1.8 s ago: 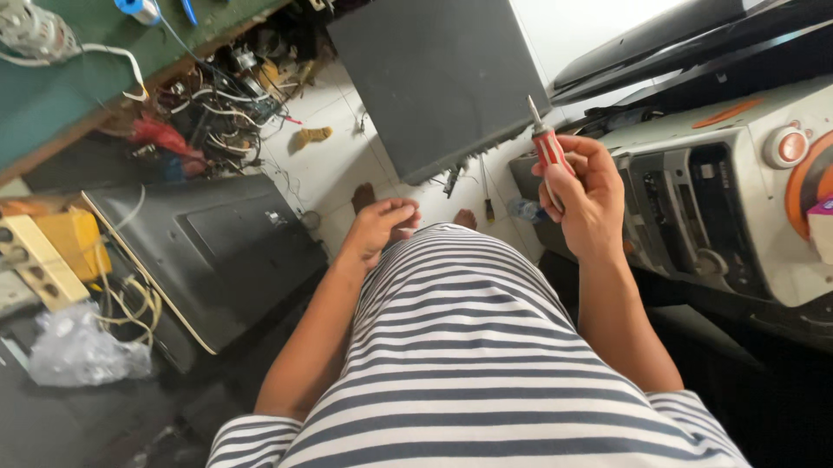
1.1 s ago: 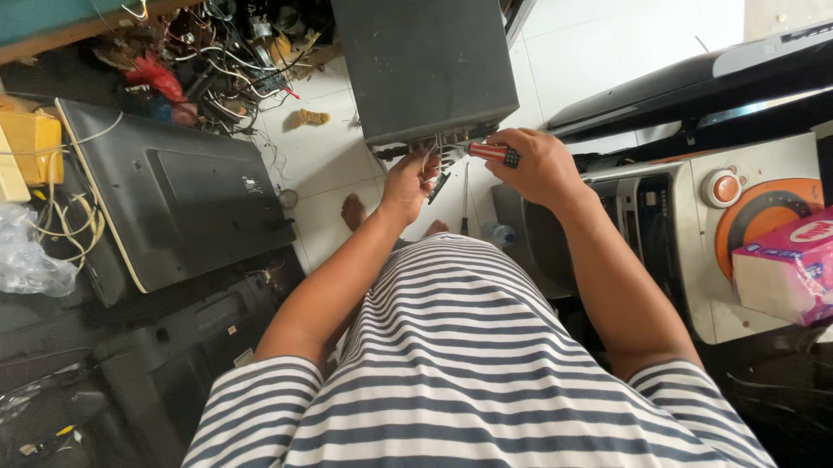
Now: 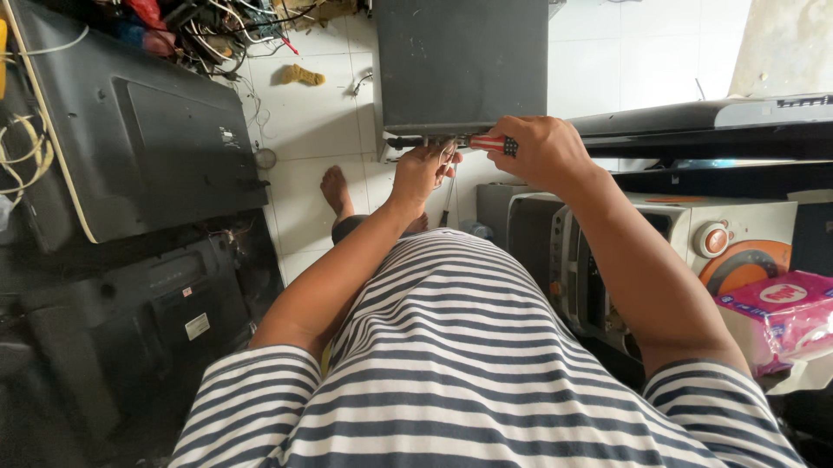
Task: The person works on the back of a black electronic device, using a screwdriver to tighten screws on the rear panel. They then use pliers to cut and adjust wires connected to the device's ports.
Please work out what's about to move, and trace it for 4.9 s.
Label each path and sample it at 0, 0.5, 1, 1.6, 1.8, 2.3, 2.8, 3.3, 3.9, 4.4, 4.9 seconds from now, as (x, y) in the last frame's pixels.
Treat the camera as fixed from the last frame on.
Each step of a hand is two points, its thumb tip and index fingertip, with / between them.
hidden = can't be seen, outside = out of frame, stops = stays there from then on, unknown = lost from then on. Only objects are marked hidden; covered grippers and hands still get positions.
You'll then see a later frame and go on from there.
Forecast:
red and white striped screwdriver: (489, 143) (490, 141) (491, 142) (471, 142) (465, 144) (452, 146) (455, 145) (499, 153) (492, 142) (492, 147) (463, 144)
left hand: (454, 150)/(455, 157) (454, 150)/(453, 161) (452, 152)/(454, 161) (456, 157)/(457, 160) (454, 152)/(459, 156) (457, 150)/(459, 156) (455, 153)/(459, 157) (452, 154)/(459, 158) (452, 156)/(457, 158) (453, 157)/(456, 158) (458, 153)/(458, 175)
right hand: (495, 161)/(497, 144) (496, 160)/(503, 141) (493, 161)/(503, 144) (487, 160)/(485, 150) (484, 161)/(483, 151) (478, 163)/(474, 157) (475, 159)/(473, 150) (505, 173)/(513, 158) (500, 162)/(506, 144) (500, 167)/(507, 149) (484, 157)/(481, 150)

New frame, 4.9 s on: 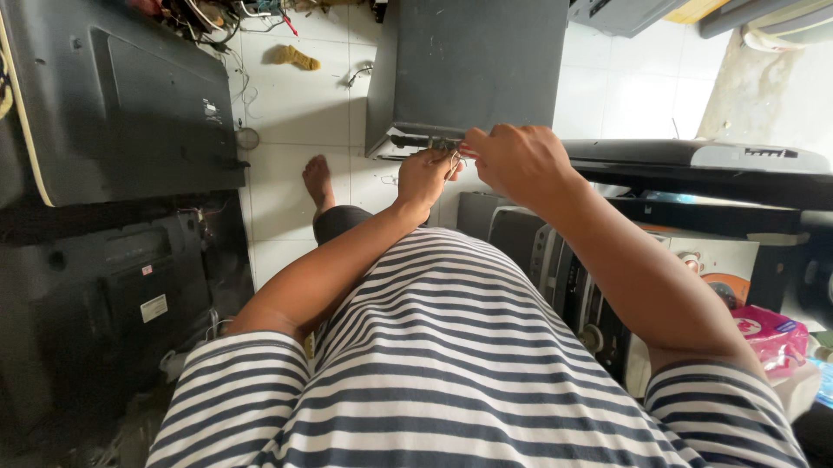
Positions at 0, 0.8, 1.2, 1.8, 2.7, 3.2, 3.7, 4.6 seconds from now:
red and white striped screwdriver: (469, 151) (471, 152) (500, 162) (491, 153) (518, 162) (549, 180) (477, 118) (378, 47)
left hand: (460, 159)/(458, 180) (457, 163)/(455, 184) (452, 164)/(459, 175) (454, 161)/(460, 173) (466, 174)/(463, 179) (426, 182)/(429, 181) outside (397, 17)/(419, 37)
right hand: (487, 166)/(485, 159) (484, 167)/(483, 158) (507, 180)/(513, 166) (500, 172)/(509, 156) (529, 184)/(538, 165) (570, 208)/(576, 192) (468, 139)/(498, 109) (343, 16)/(396, 4)

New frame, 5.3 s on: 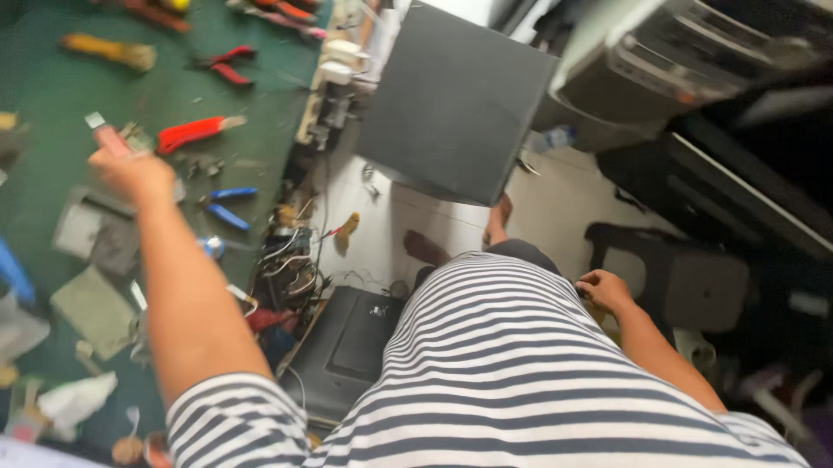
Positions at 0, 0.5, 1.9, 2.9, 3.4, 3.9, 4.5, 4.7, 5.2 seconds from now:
red and white striped screwdriver: (115, 143) (138, 153) stops
red-handled needle-nose pliers: (224, 65) (224, 65) (224, 65) (224, 65) (224, 65) (224, 65) (237, 67) (221, 74) (236, 129)
left hand: (127, 132)/(98, 136) (325, 140)/(307, 119) (502, 234)/(461, 221) (377, 227)/(386, 226) (235, 58)/(211, 81) (226, 86)/(229, 94) (255, 106)/(269, 121) (245, 88)/(217, 89) (269, 117)/(266, 129)
right hand: (570, 289)/(577, 284) (566, 236)/(569, 242) (535, 196)/(519, 165) (555, 208)/(557, 207) unknown

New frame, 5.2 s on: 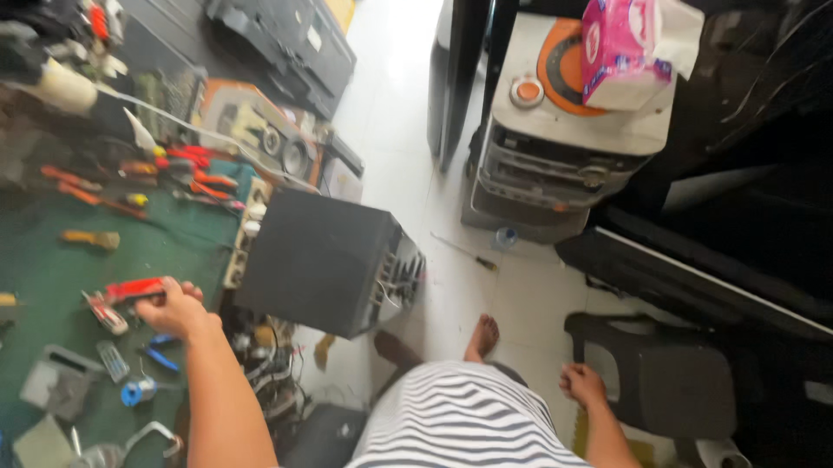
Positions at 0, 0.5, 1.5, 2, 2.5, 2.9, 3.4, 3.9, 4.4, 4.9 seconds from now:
red-handled needle-nose pliers: (146, 296) (268, 267) (262, 274) (254, 278) (245, 283) (237, 288) (449, 311) (441, 292) (424, 277) (422, 273)
left hand: (165, 286)/(160, 297) (309, 258)/(301, 264) (309, 265)/(302, 270) unknown
right hand: (561, 367)/(561, 371) (608, 383)/(607, 387) unknown

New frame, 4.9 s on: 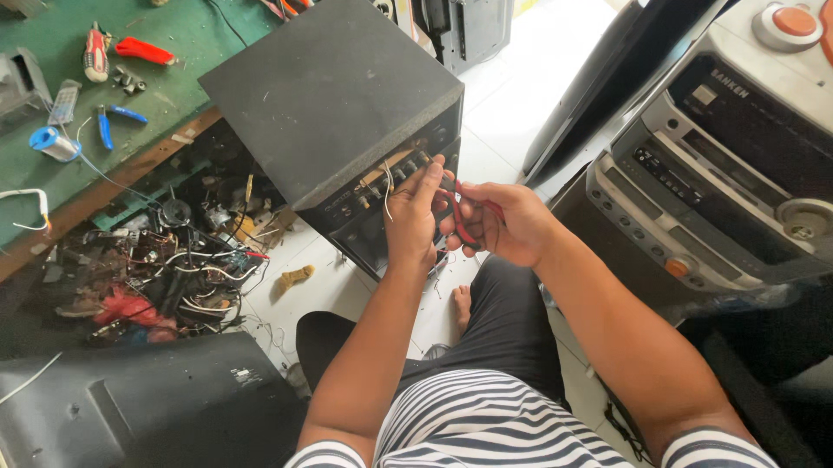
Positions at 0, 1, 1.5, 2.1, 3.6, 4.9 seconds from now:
red-handled needle-nose pliers: (462, 208) (473, 208) (465, 207) (466, 202) (459, 189) (456, 196)
right hand: (466, 192)/(467, 221) (479, 199)/(475, 226) (472, 194)/(468, 220) (470, 193)/(470, 218) (471, 203)/(481, 194) (475, 205)/(466, 199)

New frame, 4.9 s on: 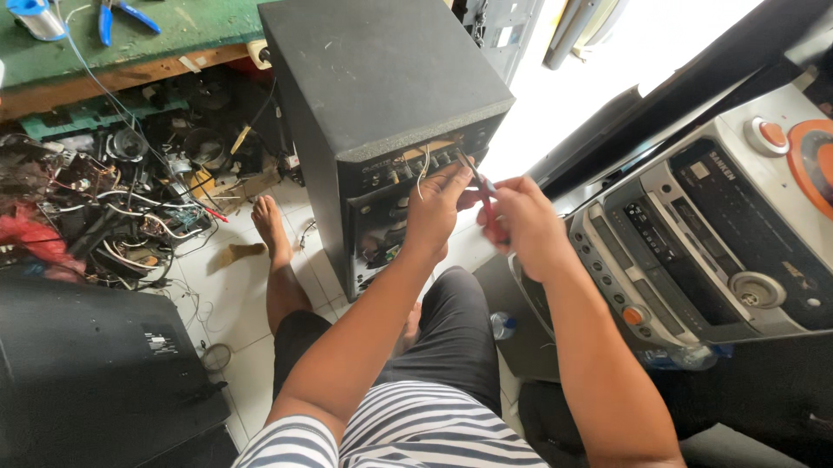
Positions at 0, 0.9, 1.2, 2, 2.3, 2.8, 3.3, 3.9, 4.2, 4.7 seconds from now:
red-handled needle-nose pliers: (484, 192) (486, 202) (486, 210) (481, 208) (491, 215) (516, 224) (517, 219) (513, 219) (502, 221) (507, 226)
left hand: (473, 176)/(476, 167) (468, 175)/(470, 166) (464, 175)/(471, 167) (452, 175)/(459, 169) (453, 170)/(459, 166) (456, 171)/(462, 162) (455, 173)/(465, 166) (457, 172)/(461, 169) (451, 177)/(461, 169) (444, 171)/(457, 162)
right hand: (501, 206)/(491, 199) (506, 205)/(476, 202) (506, 209)/(494, 208) (494, 206)/(485, 204) (502, 219)/(494, 210) (539, 236)/(526, 224) (538, 234)/(526, 219) (529, 231)/(520, 214) (521, 225)/(507, 211) (523, 234)/(510, 220)

